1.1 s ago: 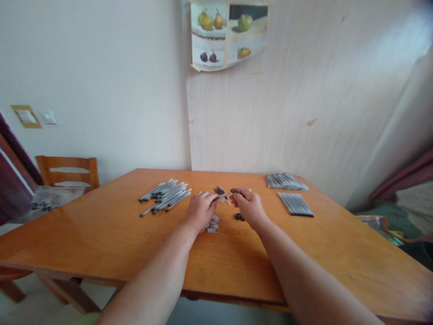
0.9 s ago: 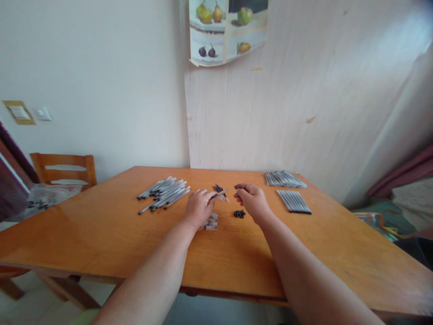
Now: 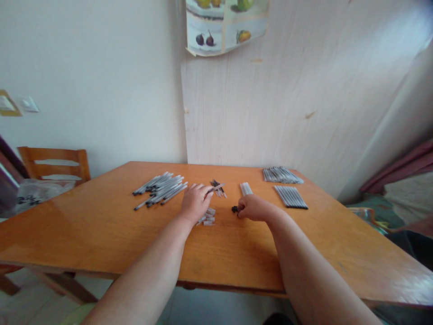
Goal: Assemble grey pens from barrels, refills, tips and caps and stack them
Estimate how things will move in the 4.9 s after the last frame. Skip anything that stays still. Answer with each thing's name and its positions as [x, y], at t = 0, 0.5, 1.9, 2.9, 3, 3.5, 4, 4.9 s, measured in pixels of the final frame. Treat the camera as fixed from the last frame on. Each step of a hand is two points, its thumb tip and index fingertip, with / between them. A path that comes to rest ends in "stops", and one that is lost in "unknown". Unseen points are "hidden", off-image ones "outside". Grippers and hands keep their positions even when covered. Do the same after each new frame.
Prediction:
grey translucent pen barrel: [214, 189] [214, 189] [221, 193] stops
small black pen tip: hidden [233, 202] [232, 190] [231, 191] [231, 191] [231, 191] [232, 191] hidden
left hand: [212, 194]/[214, 191] [212, 194]/[215, 191] [217, 196]/[220, 192] stops
right hand: [243, 217]/[244, 218] [234, 206]/[235, 206] [235, 193]/[234, 190] [234, 194]/[233, 192] [234, 194]/[234, 192] [233, 194]/[233, 192] [233, 193]/[234, 194] [233, 186]/[237, 196]

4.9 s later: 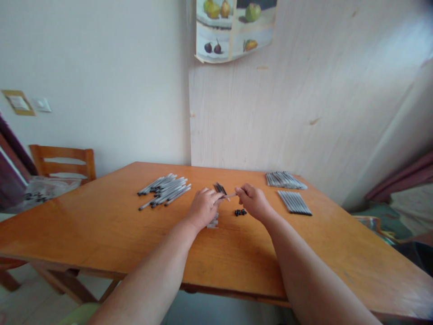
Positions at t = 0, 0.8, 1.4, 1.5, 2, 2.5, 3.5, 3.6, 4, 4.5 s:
left hand: [222, 200]/[226, 197] [223, 201]/[227, 199] [223, 201]/[227, 199] [223, 201]/[227, 199] [223, 202]/[227, 198] [225, 202]/[230, 200] [228, 202]/[231, 206] [228, 201]/[230, 206] [227, 200]/[231, 200] [227, 200]/[230, 201]
right hand: [237, 189]/[241, 199] [234, 192]/[235, 189] [237, 189]/[237, 192] [237, 189]/[238, 192] [238, 190]/[243, 198] [243, 182]/[240, 194] [240, 183]/[235, 190] [241, 183]/[235, 190] [240, 186]/[238, 183] [234, 189]/[237, 185]

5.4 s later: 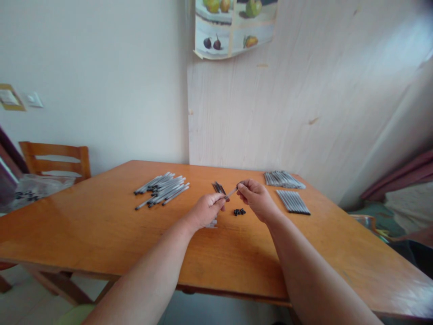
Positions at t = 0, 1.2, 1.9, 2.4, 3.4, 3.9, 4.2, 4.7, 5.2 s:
grey translucent pen barrel: [229, 195] [221, 194] [200, 237] [194, 299] [189, 322] outside outside stops
small black pen tip: [238, 188] hidden [210, 224] [208, 244] [199, 324] outside outside outside outside
left hand: [226, 201]/[230, 202] [198, 177]/[201, 172] [208, 238]/[212, 234] [203, 315]/[211, 296] outside/[210, 303] outside/[210, 312] outside/[210, 308] outside/[209, 305] outside/[210, 312]
right hand: [238, 185]/[239, 190] [238, 185]/[241, 191] [224, 212]/[218, 222] [205, 282]/[215, 286] [205, 309]/[208, 312] [203, 310]/[203, 309] [199, 317]/[200, 310] [196, 321]/[198, 320] outside/[191, 308]

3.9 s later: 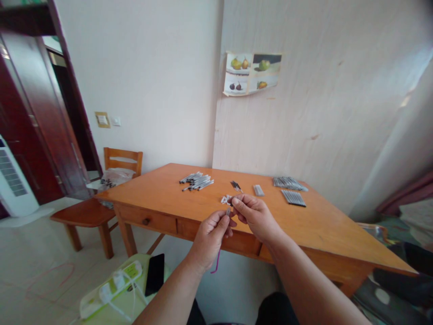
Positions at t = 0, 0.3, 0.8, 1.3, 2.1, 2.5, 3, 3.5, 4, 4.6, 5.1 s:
grey translucent pen barrel: [227, 213] [226, 213] [226, 214] [226, 214] [227, 213] [227, 212] [228, 213] [225, 211] [219, 210] [217, 215] [218, 218]
small black pen tip: [232, 209] [230, 209] [230, 211] [229, 211] [231, 211] [230, 209] [229, 207] [228, 204] [214, 199] [209, 204] [210, 205]
left hand: [228, 217]/[235, 216] [228, 218]/[235, 216] [228, 218]/[234, 216] [229, 218]/[234, 218] [230, 218]/[234, 217] [230, 216]/[234, 214] [231, 217]/[235, 219] [227, 214]/[233, 214] [218, 208]/[223, 206] [205, 201]/[213, 202] [210, 202]/[216, 208]
right hand: [235, 200]/[233, 208] [233, 202]/[232, 208] [232, 204]/[231, 211] [233, 205]/[228, 209] [232, 204]/[234, 213] [232, 204]/[233, 209] [232, 205]/[234, 213] [235, 201]/[236, 211] [221, 221]/[223, 229] [221, 225]/[224, 232] [223, 226]/[226, 236]

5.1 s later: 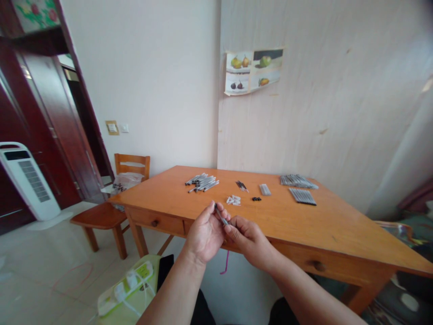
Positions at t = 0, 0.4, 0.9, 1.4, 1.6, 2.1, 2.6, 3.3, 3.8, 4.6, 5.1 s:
grey translucent pen barrel: [223, 219] [224, 218] [223, 218] [223, 217] [223, 218] [223, 217] [224, 219] [226, 225] [227, 220] [226, 206] [226, 216]
left hand: [215, 203]/[220, 209] [213, 203]/[221, 205] [215, 205]/[216, 205] [215, 204]/[219, 203] [216, 204]/[215, 204] [210, 204]/[210, 217] [212, 206]/[209, 218] [217, 209]/[213, 222] [217, 206]/[213, 219] [208, 200]/[206, 211] [212, 203]/[212, 214]
right hand: [229, 228]/[232, 237] [228, 227]/[230, 234] [228, 227]/[231, 237] [229, 225]/[231, 237] [226, 229]/[228, 234] [228, 230]/[229, 230] [231, 228]/[231, 231] [235, 227]/[232, 243] [232, 227]/[238, 240] [247, 215]/[240, 211] [235, 224]/[235, 225]

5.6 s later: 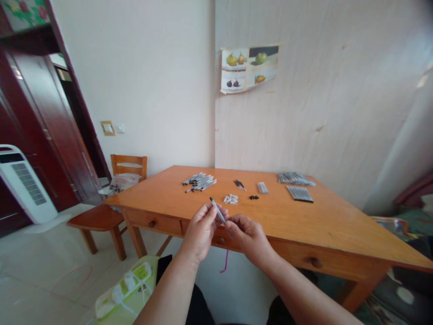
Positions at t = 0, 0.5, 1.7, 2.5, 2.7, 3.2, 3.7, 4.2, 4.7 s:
grey translucent pen barrel: [221, 215] [232, 215] [233, 215] [235, 224] [236, 225] [236, 223] [238, 226] [237, 222] [236, 220]
small black pen tip: [211, 199] [237, 208] [239, 208] [241, 213] stops
left hand: [217, 208]/[219, 210] [234, 218]/[237, 220] [235, 220]/[236, 222] [237, 227]/[238, 233] [238, 228]/[240, 233] [237, 227]/[238, 231] [240, 229]/[240, 235] [239, 226]/[239, 232] [239, 223]/[239, 228]
right hand: [228, 223]/[228, 228] [242, 207]/[234, 207] [243, 210]/[238, 212] [240, 216]/[249, 225] [241, 216]/[251, 226] [250, 210]/[249, 226] [243, 217]/[251, 229] [242, 214]/[248, 226] [243, 210]/[249, 222]

